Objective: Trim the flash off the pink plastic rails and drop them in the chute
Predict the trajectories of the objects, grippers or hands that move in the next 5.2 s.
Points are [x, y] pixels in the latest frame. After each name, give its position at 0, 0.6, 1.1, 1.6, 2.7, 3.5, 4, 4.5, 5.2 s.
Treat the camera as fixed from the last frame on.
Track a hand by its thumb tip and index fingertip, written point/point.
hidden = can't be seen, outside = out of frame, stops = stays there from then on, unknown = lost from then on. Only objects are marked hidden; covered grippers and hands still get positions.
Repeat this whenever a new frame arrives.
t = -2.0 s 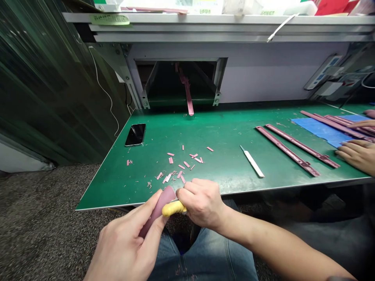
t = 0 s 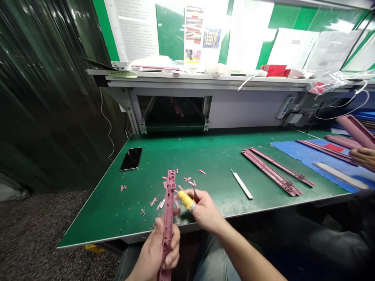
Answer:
pink plastic rail: [168, 225] [143, 244] [134, 228] [140, 229] [159, 242] [145, 237] [162, 234] [160, 241] [149, 231]
red-handled trimming cutter: [195, 196] [177, 221] [177, 211] [186, 197] [172, 207] [161, 221] [181, 166] [171, 195] outside
left hand: [166, 219]/[177, 225] [142, 247]/[152, 235] [127, 242]/[131, 232] [144, 235]/[136, 211] [160, 217]/[164, 212] [150, 195]/[153, 190] [161, 210]/[165, 202] [163, 215]/[162, 205] [154, 193]/[154, 183]
right hand: [181, 199]/[179, 197] [182, 227]/[169, 216] [183, 218]/[168, 206] [187, 207]/[176, 192] [172, 213]/[177, 214] [166, 225]/[161, 218] [189, 176]/[183, 168] [165, 203]/[170, 198] outside

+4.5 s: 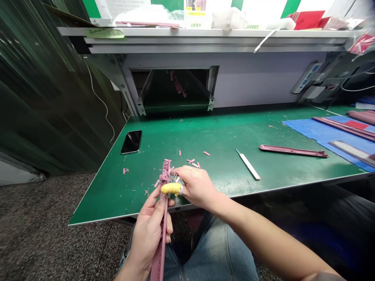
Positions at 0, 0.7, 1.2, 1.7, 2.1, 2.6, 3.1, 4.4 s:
pink plastic rail: [162, 226] [153, 213] [143, 207] [163, 222] [161, 222] [160, 223] [104, 194] [104, 211]
red-handled trimming cutter: [175, 176] [160, 273] [200, 240] [177, 175] [173, 180] [173, 182] [164, 235] [187, 223]
left hand: [167, 197]/[166, 187] [156, 175]/[155, 165] [140, 171]/[142, 162] [161, 204]/[165, 191] [158, 211]/[163, 197] [162, 208]/[164, 196] [89, 194]/[99, 169] unknown
right hand: [168, 185]/[174, 179] [163, 280]/[169, 273] [190, 226]/[190, 238] [172, 184]/[169, 187] [166, 189]/[166, 197] [172, 189]/[176, 196] [172, 241]/[161, 235] [166, 235]/[165, 233]

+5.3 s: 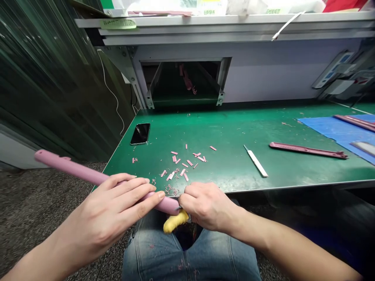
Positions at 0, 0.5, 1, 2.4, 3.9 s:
pink plastic rail: [103, 180] [93, 234] [152, 218] [152, 183] [161, 178]
red-handled trimming cutter: [182, 208] [182, 197] [180, 194] [182, 210] [175, 224]
left hand: [138, 208]/[163, 200] [145, 224]/[158, 200] [157, 229]/[159, 198] [145, 179]/[151, 181] [156, 165]/[158, 159]
right hand: [179, 204]/[189, 209] [182, 197]/[185, 199] [180, 192]/[187, 199] [178, 217]/[178, 214] [174, 239]/[166, 228]

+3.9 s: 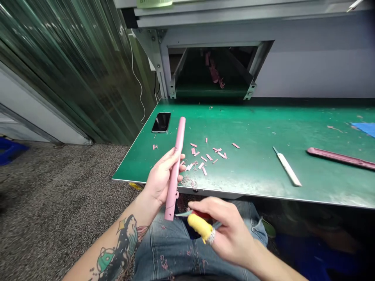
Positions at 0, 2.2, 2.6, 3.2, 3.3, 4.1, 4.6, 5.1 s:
pink plastic rail: [175, 168] [316, 136] stops
pink plastic rail: [216, 75] [208, 68] [239, 99] [200, 182] [195, 192] [186, 195] [187, 195] [184, 190]
red-handled trimming cutter: [195, 214] [223, 76] [273, 107] [232, 172] [225, 166] [214, 170] [223, 175] [224, 174]
right hand: [193, 228]/[185, 215] [223, 70]/[221, 77] [246, 109]/[244, 120] [212, 169]/[210, 184] [213, 166]/[208, 170] [215, 177]/[210, 171] [219, 183]/[215, 176] [228, 177]/[215, 181]

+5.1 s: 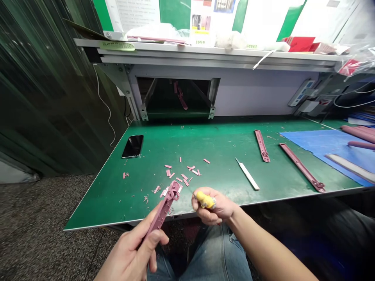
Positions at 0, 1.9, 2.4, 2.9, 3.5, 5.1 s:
pink plastic rail: [157, 225] hidden [160, 236] [153, 231] [156, 235] [160, 236]
red-handled trimming cutter: [195, 196] [185, 189] [179, 191] [160, 256] [175, 180] [178, 190]
right hand: [198, 199]/[188, 205] [188, 197]/[175, 190] [179, 193]/[185, 195] [162, 268]/[169, 263] [168, 188]/[173, 181] [173, 205]/[177, 194]

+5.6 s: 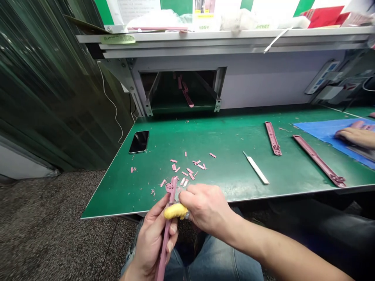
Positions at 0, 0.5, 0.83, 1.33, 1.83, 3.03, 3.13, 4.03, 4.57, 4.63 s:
pink plastic rail: [166, 230] [143, 232] [109, 179] [81, 194] [138, 192] [102, 212] [99, 231] [160, 227] [96, 251] [93, 244]
red-handled trimming cutter: [178, 195] [190, 208] [170, 224] [177, 211] [205, 222] [188, 218] [189, 217] [184, 209] [184, 198] [183, 203]
left hand: [169, 205]/[172, 192] [136, 223]/[152, 207] [127, 209]/[140, 175] [107, 232]/[137, 183] [167, 214]/[165, 190] [148, 232]/[171, 213] [149, 235]/[168, 212] [164, 239]/[168, 206] [161, 231]/[170, 203] [159, 229]/[172, 205]
right hand: [177, 204]/[186, 205] [194, 216]/[185, 205] [178, 231]/[168, 226] [182, 215]/[178, 218] [181, 236]/[182, 231] [187, 216]/[196, 222] [190, 215]/[197, 221] [185, 208]/[193, 216] [179, 202]/[187, 201] [180, 202]/[189, 202]

